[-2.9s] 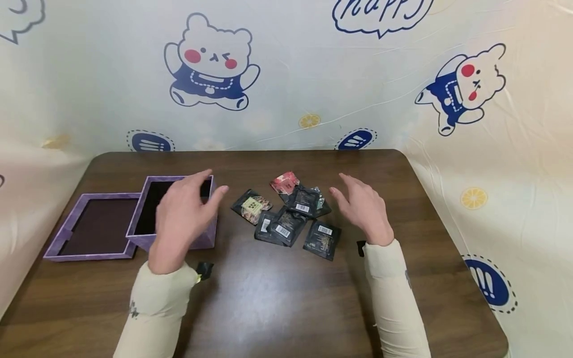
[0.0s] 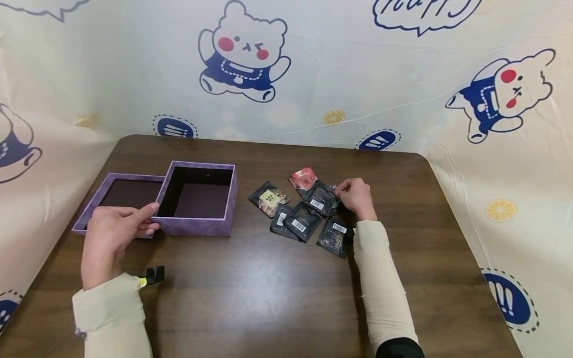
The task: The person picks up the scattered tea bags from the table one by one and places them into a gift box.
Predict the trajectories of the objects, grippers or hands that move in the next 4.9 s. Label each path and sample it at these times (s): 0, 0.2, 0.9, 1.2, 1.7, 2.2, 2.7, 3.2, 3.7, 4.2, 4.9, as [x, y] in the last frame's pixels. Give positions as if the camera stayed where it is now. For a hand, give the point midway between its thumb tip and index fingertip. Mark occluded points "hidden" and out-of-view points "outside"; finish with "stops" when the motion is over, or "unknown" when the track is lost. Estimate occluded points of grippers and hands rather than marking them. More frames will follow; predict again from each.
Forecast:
black tea bag with barcode: [321, 199] [323, 197] [321, 182] [306, 179] [273, 176] [235, 172] [208, 181] [204, 197] [209, 202] stops
right hand: [329, 193] [331, 190] [331, 181] [317, 177] [286, 172] [248, 165] [218, 171] [203, 183] [202, 187] [210, 181] [272, 166]

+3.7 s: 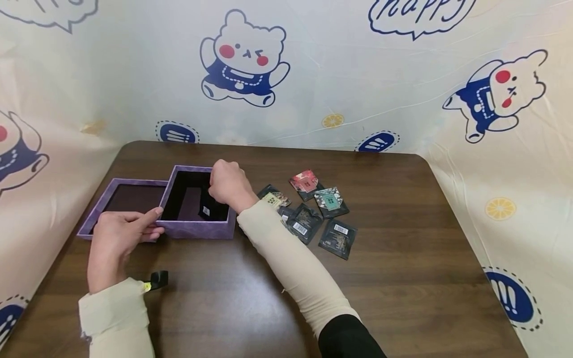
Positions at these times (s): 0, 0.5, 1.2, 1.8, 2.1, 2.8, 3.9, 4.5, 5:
black tea bag with barcode: [304, 224] [304, 224] [304, 224] [304, 224] [303, 223] [301, 217] [271, 188] [241, 185] [206, 189]
right hand: [205, 190] [212, 184] [273, 169] [292, 197] [292, 201] [294, 197] [281, 175] [251, 171] [214, 175]

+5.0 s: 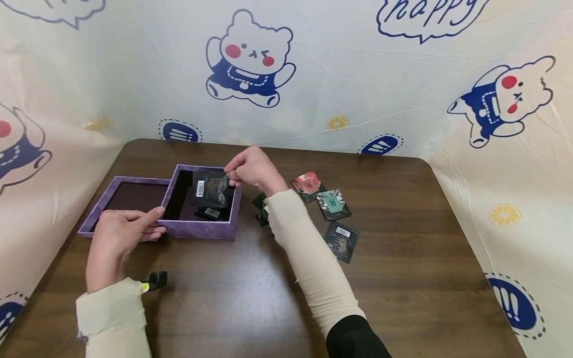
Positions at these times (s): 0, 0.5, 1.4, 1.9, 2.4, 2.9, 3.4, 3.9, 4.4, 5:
black tea bag with barcode: [210, 189] [205, 199] [204, 200] [213, 207] stops
yellow-label tea bag: [261, 202] [261, 202] [261, 202] [261, 202] [261, 202] [261, 202] [261, 202] [281, 202] [280, 200] [281, 184]
right hand: [218, 175] [201, 183] [206, 183] [211, 174] [233, 165] [258, 173] [278, 188] [285, 201] [284, 199] [289, 183]

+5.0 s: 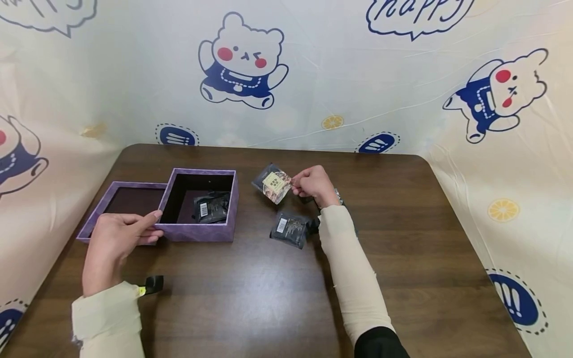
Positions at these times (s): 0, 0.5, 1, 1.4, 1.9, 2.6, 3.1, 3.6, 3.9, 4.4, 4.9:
yellow-label tea bag: [272, 184] [266, 172] [238, 177] [211, 188] [202, 190] [205, 204] [207, 207] stops
right hand: [285, 183] [279, 171] [253, 173] [228, 180] [218, 183] [207, 191] [207, 190] [214, 185] [233, 177] [277, 176] [318, 178]

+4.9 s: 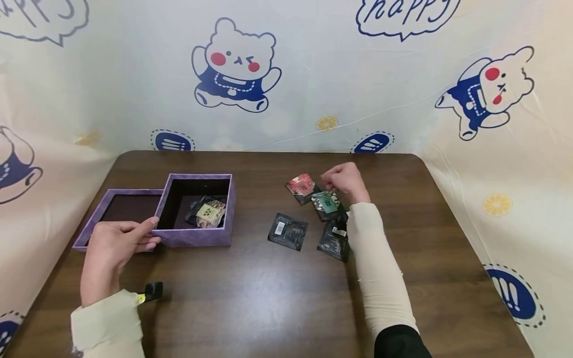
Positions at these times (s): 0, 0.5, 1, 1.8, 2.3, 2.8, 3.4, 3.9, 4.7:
green-label tea bag: [327, 205] [327, 205] [323, 204] [320, 194] [305, 180] [274, 177] [215, 189] [203, 198] [204, 213]
right hand: [314, 179] [326, 187] [325, 192] [328, 184] [317, 173] [287, 168] [225, 176] [208, 183] [203, 188]

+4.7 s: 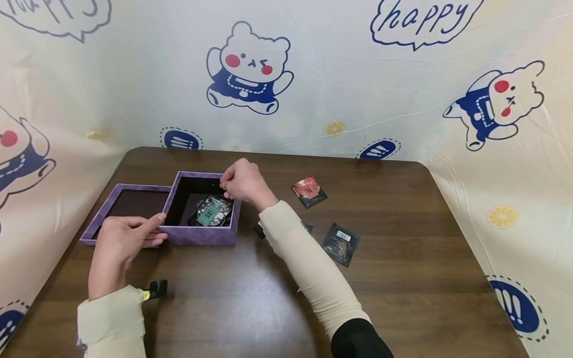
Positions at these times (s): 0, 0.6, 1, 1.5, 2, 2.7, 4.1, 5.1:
red-label tea bag: [309, 191] [309, 191] [309, 191] [309, 191] [309, 191] [310, 191] [306, 189] [270, 178]
right hand: [212, 187] [239, 177] [272, 175] [307, 179] [315, 184] [315, 196] [314, 190] [282, 178]

